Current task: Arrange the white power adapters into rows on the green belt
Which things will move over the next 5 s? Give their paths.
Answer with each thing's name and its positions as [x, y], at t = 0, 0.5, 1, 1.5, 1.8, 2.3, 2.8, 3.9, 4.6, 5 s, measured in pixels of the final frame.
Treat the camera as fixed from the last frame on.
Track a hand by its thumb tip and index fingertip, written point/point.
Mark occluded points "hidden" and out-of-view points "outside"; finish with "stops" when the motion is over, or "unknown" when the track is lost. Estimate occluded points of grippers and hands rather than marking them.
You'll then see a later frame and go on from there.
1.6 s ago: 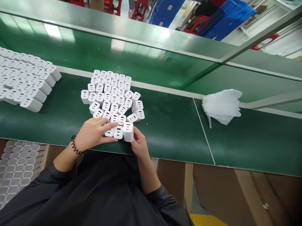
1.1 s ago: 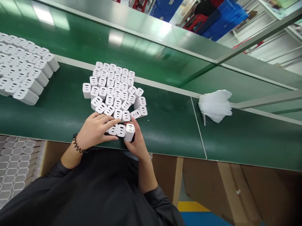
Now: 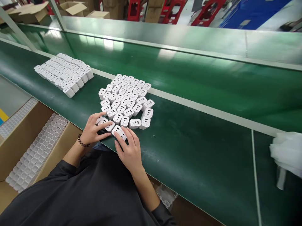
white power adapter: [122, 134] [127, 133] [128, 133] [142, 138] [151, 141] [155, 147] [152, 150] [142, 143] hidden hidden
white power adapter: [117, 131] [121, 130] [122, 131] [141, 139] [142, 140] [146, 138] [143, 141] [135, 139] [126, 134] [125, 134]
white power adapter: [109, 126] [106, 129] [106, 142] [118, 140] [121, 140] [130, 137] [133, 139] [119, 132] [108, 131] [111, 131]
white power adapter: [104, 122] [102, 123] [109, 133] [118, 132] [123, 131] hidden hidden [111, 130] hidden hidden
white power adapter: [100, 121] [99, 117] [113, 128] [132, 135] [133, 133] [139, 132] [139, 131] [118, 132] stops
left hand: [109, 132]/[111, 123] [110, 136]/[106, 117] [106, 144]/[116, 130] [114, 142]/[132, 142] [128, 150]/[134, 129] [130, 143]/[141, 128] [140, 146]/[145, 131] [118, 142]/[121, 124] [113, 136]/[115, 123] [110, 139]/[116, 126]
right hand: [118, 141]/[113, 131] [121, 138]/[119, 130] [125, 140]/[122, 134] [140, 148]/[141, 139] [139, 147]/[143, 134] [148, 151]/[156, 136] [141, 149]/[145, 136] [134, 143]/[138, 131] [125, 139]/[124, 128] [124, 139]/[123, 128]

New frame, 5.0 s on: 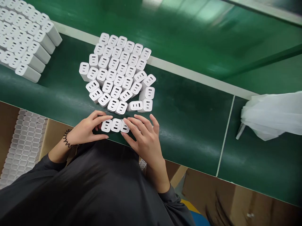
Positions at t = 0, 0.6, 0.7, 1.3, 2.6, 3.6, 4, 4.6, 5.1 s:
white power adapter: hidden hidden hidden [150, 130] [147, 132] [147, 136] [148, 136] [147, 138] [152, 139]
white power adapter: [125, 126] [133, 124] [134, 124] [142, 123] [139, 127] [139, 132] [139, 132] [138, 133] [142, 133]
white power adapter: [107, 125] [114, 123] [113, 123] [112, 128] [120, 124] stops
white power adapter: hidden [96, 120] [95, 120] [101, 131] [111, 126] [111, 126] [111, 125] [109, 123] [108, 123]
white power adapter: [116, 125] [118, 122] [119, 121] [121, 119] [130, 122] [128, 128] stops
left hand: [107, 134]/[112, 117] [101, 126]/[101, 113] [100, 127]/[100, 114] [111, 136]/[110, 121] [123, 134]/[129, 117] [125, 133]/[132, 122] [121, 136]/[129, 122] [115, 134]/[122, 117] [111, 133]/[119, 115]
right hand: [124, 131]/[121, 119] [125, 127]/[108, 125] [124, 127]/[107, 123] [111, 131]/[119, 114] [136, 133]/[137, 120] [130, 138]/[134, 121] [131, 138]/[135, 122] [132, 139]/[137, 126] [138, 138]/[145, 125]

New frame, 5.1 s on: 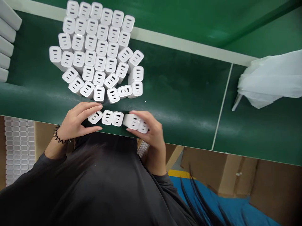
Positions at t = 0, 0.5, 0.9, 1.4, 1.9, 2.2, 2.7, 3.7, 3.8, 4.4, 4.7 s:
white power adapter: [143, 126] [177, 122] [177, 122] [177, 122] [177, 122] [177, 122] [177, 122] [177, 122] [179, 120] [187, 111] [187, 111]
white power adapter: [133, 122] [170, 115] [170, 115] [170, 115] [170, 115] [170, 115] [170, 115] [170, 115] [171, 114] [180, 103] [180, 103]
white power adapter: [108, 117] [108, 117] [108, 117] [112, 119] [113, 119] [112, 118] [112, 119] [93, 118] [93, 118] [110, 125] [110, 122]
white power adapter: [95, 117] [95, 117] [98, 118] [103, 118] [103, 118] [103, 118] [100, 120] stops
white power adapter: [118, 119] [118, 119] [118, 119] [122, 122] [123, 121] [122, 119] [121, 119] [104, 117] [104, 117] [119, 123] [120, 123]
left hand: [102, 127]/[104, 106] [97, 126]/[97, 105] [100, 124]/[104, 108] [107, 124]/[109, 107] [107, 123]/[109, 107] [107, 123]/[109, 107] [111, 131]/[113, 111] [105, 122]/[109, 109] [104, 122]/[109, 110] [120, 131]/[124, 119] [115, 127]/[118, 110]

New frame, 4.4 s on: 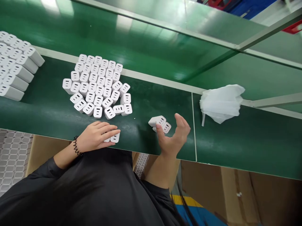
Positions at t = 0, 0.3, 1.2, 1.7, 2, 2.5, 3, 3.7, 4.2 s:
white power adapter: [127, 109] [127, 109] [129, 107] [129, 118] [128, 117] [128, 117] [142, 115] [154, 111] [154, 111]
white power adapter: [118, 109] [118, 109] [122, 113] [122, 114] [121, 113] [121, 113] [132, 112] [148, 105] [148, 105]
white power adapter: [109, 113] [109, 113] [112, 115] [113, 117] [111, 117] [111, 117] [111, 117] [115, 120] [124, 131]
left hand: [116, 143]/[119, 132] [112, 138]/[114, 124] [113, 116]/[118, 110] [112, 120]/[121, 112] [112, 117]/[121, 111] [112, 118]/[121, 111] [112, 118]/[120, 110] [118, 119]/[120, 113] [105, 97]/[107, 96]
right hand: [155, 124]/[171, 113] [133, 121]/[132, 109] [129, 114]/[121, 106] [126, 124]/[124, 110] [124, 122]/[121, 106] [121, 123]/[119, 104] [131, 118]/[130, 103] [117, 122]/[118, 102] [128, 131]/[123, 114]

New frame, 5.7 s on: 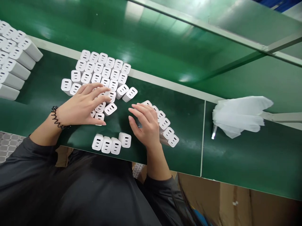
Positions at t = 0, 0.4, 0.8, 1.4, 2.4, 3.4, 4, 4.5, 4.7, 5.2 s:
white power adapter: [100, 117] [100, 117] [100, 117] [100, 117] [114, 125] [114, 126] [114, 126] [114, 126] [114, 126] [120, 127]
white power adapter: hidden [89, 115] [89, 115] [89, 115] [105, 123] [105, 124] [105, 124] [105, 124] [105, 124] [112, 123]
white power adapter: [80, 110] [80, 110] [80, 110] [80, 110] [96, 122] [97, 120] [97, 121] [97, 121] [99, 121] [99, 120]
white power adapter: hidden hidden hidden [75, 103] [87, 120] [88, 120] [88, 120] [88, 120] [90, 120] [91, 119]
white power adapter: [110, 109] [109, 109] [106, 122] [106, 123] [122, 126] [127, 122] [130, 120] [134, 117] [134, 117] [136, 114]
left hand: [105, 123]/[110, 103] [95, 125]/[102, 101] [78, 101]/[82, 97] [73, 116]/[71, 97] [96, 130]/[95, 112] [96, 128]/[94, 112] [95, 128]/[94, 113] [94, 128]/[93, 114] [95, 127]/[93, 115] [97, 126]/[94, 113]
right hand: [131, 117]/[127, 110] [116, 119]/[108, 114] [114, 125]/[105, 125] [114, 127]/[104, 124] [121, 133]/[114, 120] [130, 122]/[121, 114] [132, 120]/[126, 117] [135, 117]/[126, 112] [135, 116]/[127, 111] [106, 128]/[100, 123]

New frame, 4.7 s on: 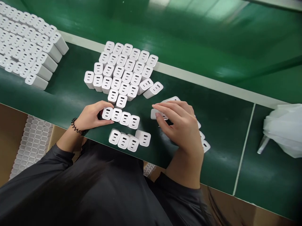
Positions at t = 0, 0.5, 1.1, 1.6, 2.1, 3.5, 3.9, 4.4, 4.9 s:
white power adapter: [115, 137] [115, 137] [115, 137] [115, 137] [115, 137] [115, 137] [115, 137] [115, 138] [85, 108]
white power adapter: [143, 138] [143, 138] [143, 138] [143, 138] hidden [144, 144] [142, 148] [143, 149] [143, 153]
white power adapter: [134, 122] [141, 124] [148, 126] [144, 125] [126, 125] [105, 131] [106, 131] [108, 133] [90, 125]
white power adapter: [125, 119] [132, 119] [140, 119] [136, 118] [119, 118] [96, 129] [95, 130] [94, 133] [92, 135]
white power adapter: [117, 115] [118, 114] [145, 100] [149, 99] stops
white power adapter: [108, 113] [109, 113] [108, 113] [109, 113] [110, 116] hidden hidden hidden [92, 145]
left hand: [113, 121]/[112, 108] [114, 120]/[113, 107] [114, 121]/[113, 107] [115, 122]/[114, 107] [116, 125]/[116, 110] [103, 136]/[108, 127] [108, 145]/[116, 126] [113, 143]/[119, 130] [69, 112]/[103, 108]
right hand: [158, 113]/[150, 107] [126, 123]/[119, 117] [149, 110]/[145, 102] [146, 122]/[139, 118] [130, 124]/[121, 119] [134, 153]/[134, 132] [128, 147]/[132, 132] [128, 148]/[131, 133] [138, 155]/[145, 144]

